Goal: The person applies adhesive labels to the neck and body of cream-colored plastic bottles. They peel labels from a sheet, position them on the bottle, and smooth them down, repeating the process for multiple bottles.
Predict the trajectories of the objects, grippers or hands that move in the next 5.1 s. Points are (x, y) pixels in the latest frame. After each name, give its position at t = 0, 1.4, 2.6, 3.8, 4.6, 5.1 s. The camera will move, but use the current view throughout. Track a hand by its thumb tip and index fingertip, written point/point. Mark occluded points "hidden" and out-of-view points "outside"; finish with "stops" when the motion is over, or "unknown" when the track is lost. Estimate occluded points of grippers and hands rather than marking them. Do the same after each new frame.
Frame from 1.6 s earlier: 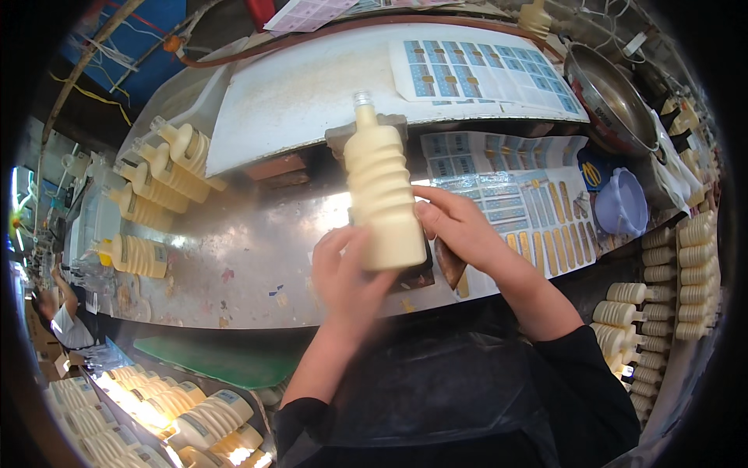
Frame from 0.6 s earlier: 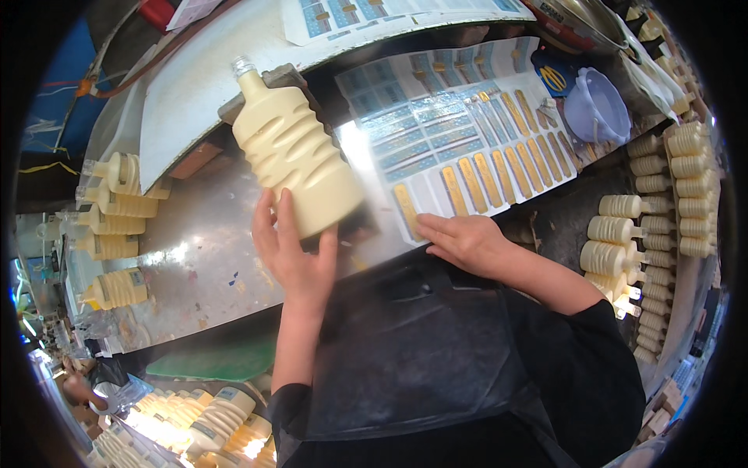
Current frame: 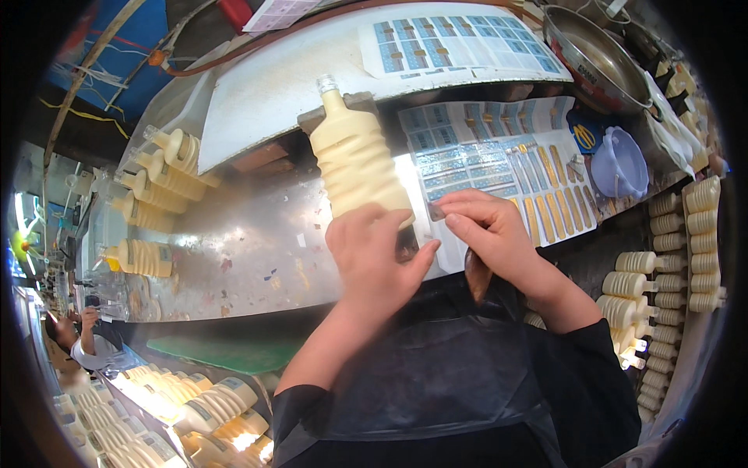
brown flat scraper: (477, 275) (406, 182) (417, 173) (412, 166) (409, 178) (410, 176)
gold oblong label: (434, 212) (346, 132) (349, 138) stops
left hand: (422, 242)/(407, 216) (323, 147)/(319, 158) (319, 147)/(315, 142) (338, 134)/(325, 133) stops
right hand: (451, 219)/(442, 214) (372, 131)/(378, 138) (382, 119)/(374, 123) (370, 118)/(360, 120) (367, 126)/(361, 122) (367, 126)/(361, 121)

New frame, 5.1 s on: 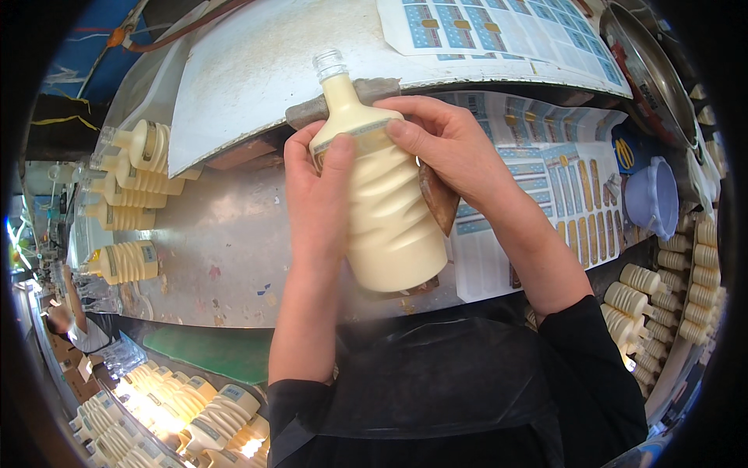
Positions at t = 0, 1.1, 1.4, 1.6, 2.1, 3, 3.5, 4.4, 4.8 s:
brown flat scraper: (438, 199) (436, 200) (437, 199) (434, 198) (441, 183) (437, 161) (428, 201) (431, 204) (435, 202)
left hand: (344, 133)/(329, 128) (335, 134)/(329, 126) (334, 134)/(331, 125) (339, 132)/(327, 126) (330, 132)/(327, 127) (316, 145)/(337, 126) (330, 140)/(332, 129) (293, 147)/(330, 131) (336, 139)/(342, 130)
right hand: (386, 127)/(375, 112) (388, 124)/(374, 113) (389, 122)/(375, 112) (388, 120)/(376, 112) (415, 108)/(388, 113) (443, 122)/(426, 118) (370, 137)/(401, 121) (378, 139)/(407, 119) (382, 137)/(410, 117)

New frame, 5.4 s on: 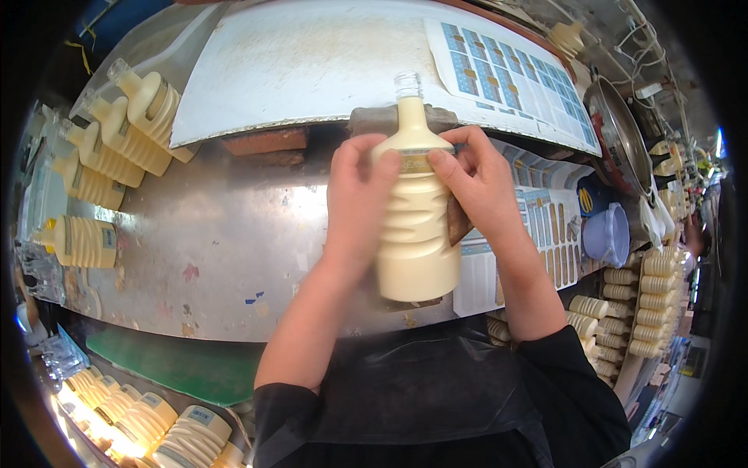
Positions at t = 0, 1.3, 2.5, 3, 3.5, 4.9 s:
cream ribbed bottle: (415, 211) (419, 190) (413, 216) (419, 210) stops
brown flat scraper: (459, 222) hidden (385, 100) (446, 115) (422, 99) (458, 109)
left hand: (387, 152)/(382, 144) (350, 156)/(377, 147) (335, 151)/(374, 149) (379, 158)/(377, 150) (358, 152)/(378, 149) (422, 205)/(352, 143)
right hand: (430, 157)/(443, 147) (403, 236)/(380, 211) (402, 117)/(403, 72) (454, 117)/(461, 80) (423, 121)/(432, 81) (459, 120)/(470, 85)

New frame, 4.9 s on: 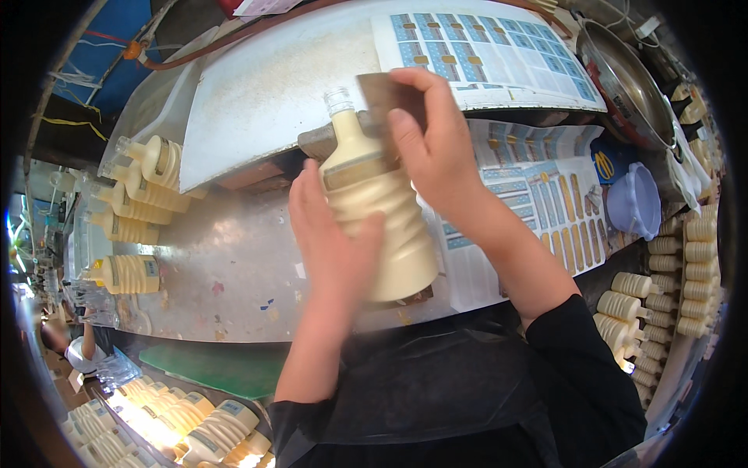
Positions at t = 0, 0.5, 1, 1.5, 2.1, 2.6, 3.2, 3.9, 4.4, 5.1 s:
cream ribbed bottle: (378, 211) (377, 214) (402, 270) (382, 210) (371, 212) (372, 214) (376, 209) stops
brown flat scraper: (388, 108) (404, 112) (397, 109) (390, 106) (518, 136) (495, 173) (480, 208) (501, 198) (488, 246) (468, 299)
gold oblong label: (356, 171) (361, 170) (362, 168) (364, 165) (347, 174) (352, 175) (360, 159) stops
blue patterned label with gold emblem: (471, 63) (471, 63) (471, 63) (471, 63) (471, 63) (478, 78) (483, 103) (464, 133) (386, 279) (396, 267)
left hand: (382, 209)/(309, 165) (386, 228)/(318, 178) (395, 219)/(349, 186) (385, 220)/(330, 167) (370, 247)/(318, 204) (372, 248)/(322, 205) (377, 280)/(335, 237) (381, 287)/(337, 238) (379, 262)/(340, 223) (364, 263)/(335, 226)
right hand: (393, 118)/(393, 80) (407, 120)/(407, 86) (312, 147)/(314, 127) (398, 127)/(397, 93) (516, 92)/(511, 94) (484, 123)/(482, 108) (463, 153)/(456, 127) (472, 138)/(466, 130) (449, 274)/(437, 273) (431, 245)/(423, 224)

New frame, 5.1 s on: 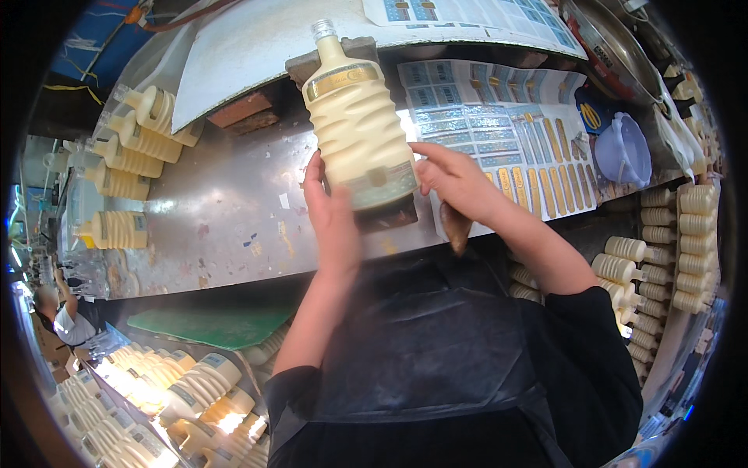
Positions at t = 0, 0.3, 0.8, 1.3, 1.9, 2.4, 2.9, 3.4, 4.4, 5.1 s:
brown flat scraper: (456, 228) (439, 228) (437, 232) (436, 229) (438, 234) (445, 225) (444, 224) (439, 230) stops
left hand: (346, 179)/(319, 152) (352, 176)/(320, 151) (344, 179)/(321, 150) (356, 175)/(321, 148) (343, 180)/(325, 156) (327, 179)/(328, 154) (386, 201)/(334, 158) (344, 182)/(324, 154) (323, 180)/(317, 154) (311, 174)/(316, 152)
right hand: (414, 169)/(407, 153) (393, 174)/(393, 164) (391, 176)/(393, 160) (398, 165)/(395, 158) (401, 169)/(395, 154) (413, 161)/(400, 155) (423, 155)/(404, 156) (402, 165)/(396, 147) (406, 166)/(395, 146) (408, 165)/(390, 147)

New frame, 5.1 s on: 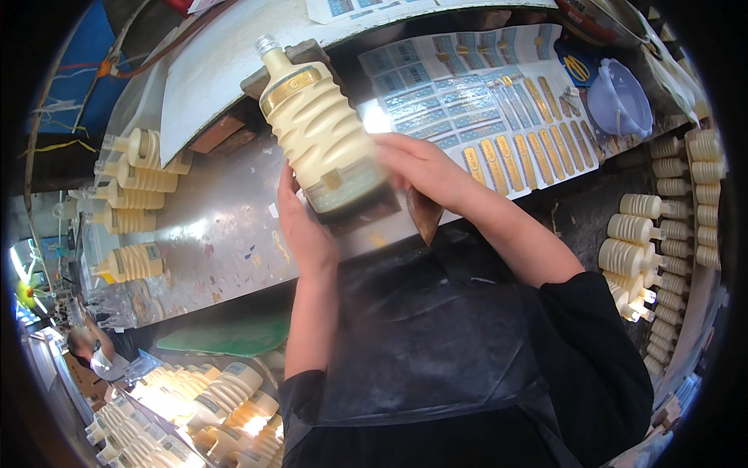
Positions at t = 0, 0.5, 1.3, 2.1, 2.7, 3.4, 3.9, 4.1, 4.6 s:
brown flat scraper: (423, 215) (411, 227) (423, 219) (337, 183) (354, 180) (399, 219) (401, 216) (397, 215) (389, 222)
blue patterned label with gold emblem: (344, 185) (350, 181) (360, 178) (350, 180) (343, 182) (349, 181) (351, 177) (347, 181) (343, 185)
left hand: (288, 183)/(293, 160) (316, 176)/(297, 157) (334, 173)/(292, 154) (317, 178)/(293, 157) (353, 197)/(297, 163) (308, 180)/(296, 157) (310, 174)/(298, 155) (307, 187)/(297, 169) (315, 203)/(309, 189)
right hand: (377, 156)/(360, 141) (350, 186)/(379, 152) (369, 157)/(366, 144) (356, 189)/(343, 166) (387, 189)/(376, 183) (360, 173)/(375, 138) (361, 171)/(375, 135) (362, 172)/(372, 134) (357, 176)/(362, 141)

